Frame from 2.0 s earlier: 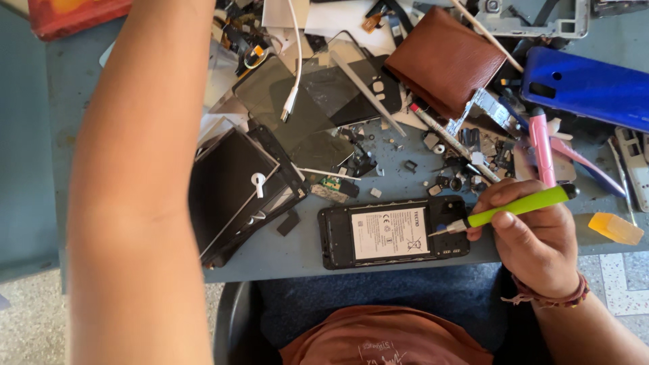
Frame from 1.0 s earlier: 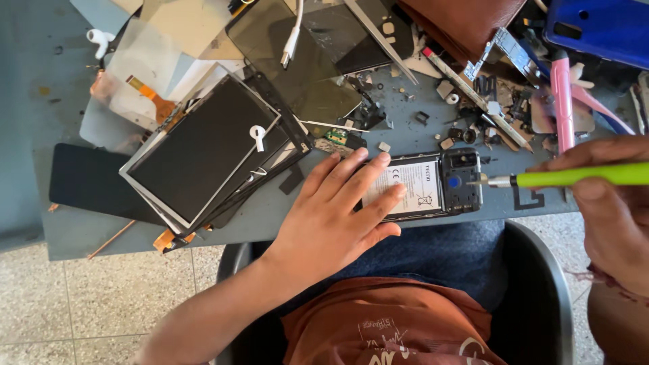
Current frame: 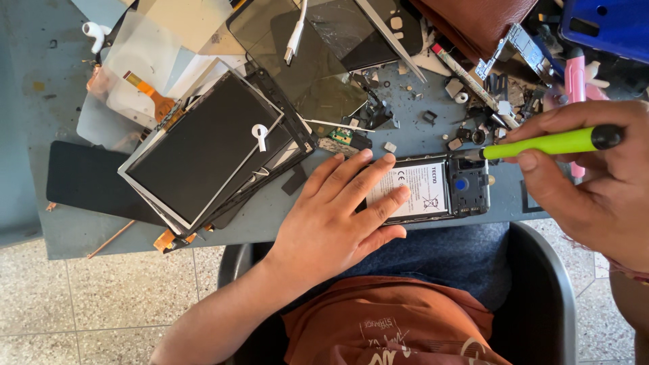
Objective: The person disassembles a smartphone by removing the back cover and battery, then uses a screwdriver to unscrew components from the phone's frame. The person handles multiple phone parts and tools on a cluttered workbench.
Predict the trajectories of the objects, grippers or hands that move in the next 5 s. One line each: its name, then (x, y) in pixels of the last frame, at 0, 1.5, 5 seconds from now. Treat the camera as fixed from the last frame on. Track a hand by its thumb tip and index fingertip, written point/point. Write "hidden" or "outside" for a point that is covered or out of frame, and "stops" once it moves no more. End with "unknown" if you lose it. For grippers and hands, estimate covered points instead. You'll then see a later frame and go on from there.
green precision screwdriver: (537, 146) (491, 152) (506, 193)
right hand: (528, 155)/(547, 118) (497, 179)/(488, 150) (502, 189)/(516, 185)

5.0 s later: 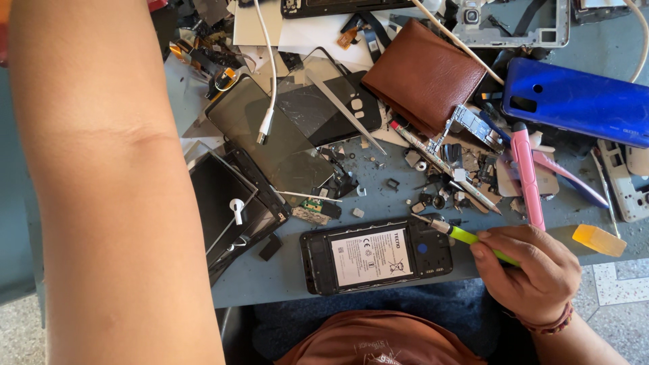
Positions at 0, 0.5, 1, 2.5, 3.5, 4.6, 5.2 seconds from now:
green precision screwdriver: (481, 243) (481, 241) (540, 206) (480, 198) (485, 216) (481, 208) (483, 224)
right hand: (477, 238)/(489, 236) (477, 238)/(491, 235) (565, 218)/(561, 221) (477, 207)/(490, 172) (482, 219)/(483, 196) (478, 219)/(489, 184) (472, 232)/(467, 222)

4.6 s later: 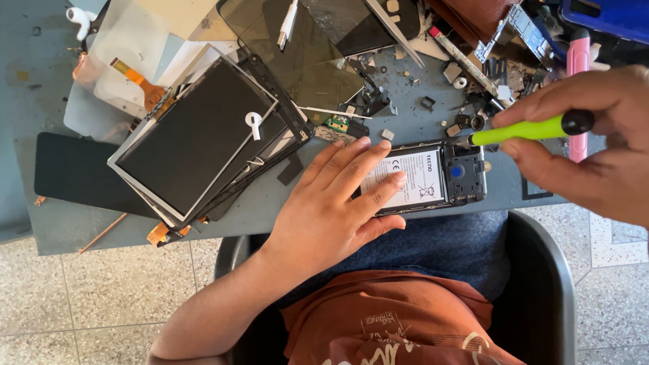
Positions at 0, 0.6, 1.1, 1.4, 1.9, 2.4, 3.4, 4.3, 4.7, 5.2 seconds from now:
green precision screwdriver: (521, 131) (521, 149) (478, 137) (474, 135) (478, 134) (470, 133) (500, 139) (577, 116) (557, 160) (574, 128)
left hand: (400, 224)/(398, 176) (401, 224)/(399, 176) (399, 223)/(397, 176) (400, 224)/(399, 175) (397, 223)/(396, 174) (395, 224)/(393, 175) (401, 235)/(395, 179) (394, 138)/(407, 122) (366, 158)/(389, 132) (363, 186)/(369, 168)
right hand: (515, 145)/(536, 100) (507, 159)/(504, 147) (484, 164)/(484, 147) (492, 164)/(483, 135) (483, 152)/(492, 126) (489, 144)/(494, 104) (521, 164)/(522, 146) (526, 133)/(526, 96) (537, 172)/(550, 139) (534, 114)/(524, 100)

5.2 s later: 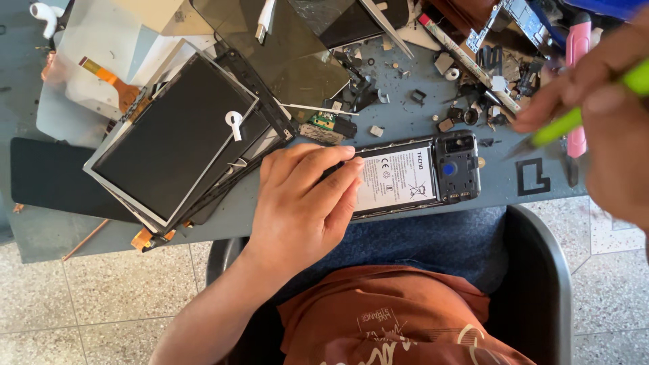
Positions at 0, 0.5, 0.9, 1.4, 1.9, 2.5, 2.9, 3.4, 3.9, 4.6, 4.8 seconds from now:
green precision screwdriver: (573, 119) (505, 118) (453, 117) (391, 116) (393, 122) (391, 116) (405, 124) (405, 110) (402, 105) (569, 141) (538, 162)
left hand: (353, 182)/(358, 165) (355, 187)/(358, 171) (356, 188)/(359, 171) (358, 185)/(359, 170) (358, 185)/(359, 169) (360, 184)/(360, 166) (359, 186)/(360, 168) (360, 187)/(361, 167) (361, 185)/(361, 167) (377, 205)/(364, 169) (391, 224)/(366, 169)
right hand: (531, 105)/(521, 90) (393, 134)/(377, 111) (393, 140)/(352, 122) (386, 136)/(366, 112) (400, 134)/(382, 118) (398, 125)/(385, 111) (400, 142)/(385, 125) (393, 132)/(392, 114) (389, 127)/(389, 109) (553, 131)/(548, 104) (549, 183)/(557, 150)

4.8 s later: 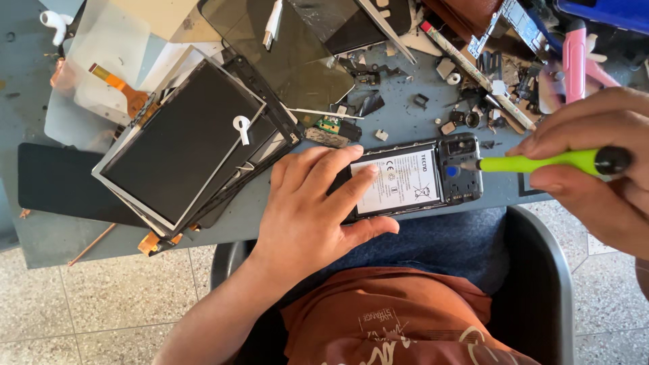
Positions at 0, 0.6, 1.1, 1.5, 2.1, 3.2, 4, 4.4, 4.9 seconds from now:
green precision screwdriver: (537, 163) (522, 165) (493, 166) (483, 157) (484, 154) (466, 159) (469, 155) (475, 152) (492, 151)
right hand: (549, 184)/(556, 151) (511, 187)/(516, 149) (490, 197)/(482, 156) (496, 189)/(495, 150) (497, 182)/(503, 151) (485, 195)/(468, 164) (494, 179)/(470, 155) (502, 171)/(482, 147) (505, 175)/(492, 140)

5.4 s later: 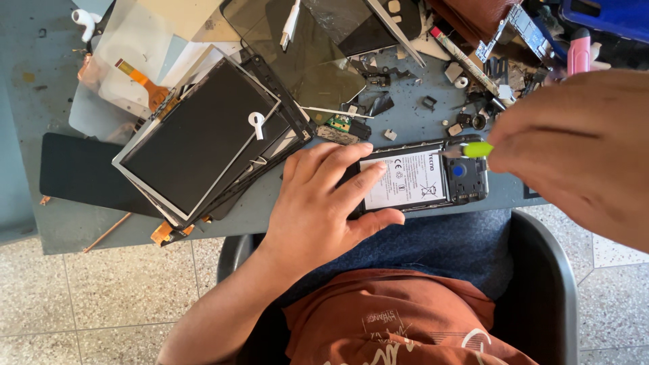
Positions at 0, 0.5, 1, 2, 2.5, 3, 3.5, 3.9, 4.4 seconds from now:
green precision screwdriver: (485, 149) (446, 131) (491, 120) (547, 142) (559, 140) (513, 152) (535, 147) (506, 151) (531, 141)
left hand: (399, 218)/(378, 167) (395, 142)/(392, 135) (382, 145)/(387, 119) (386, 221)/(367, 166) stops
right hand: (508, 183)/(497, 164) (466, 160)/(460, 141) (522, 157)/(519, 141) (535, 157)/(542, 122) (543, 153)/(562, 124) (534, 186)/(527, 155) (529, 178)/(521, 160) (519, 187)/(515, 146) (530, 166)/(517, 148)

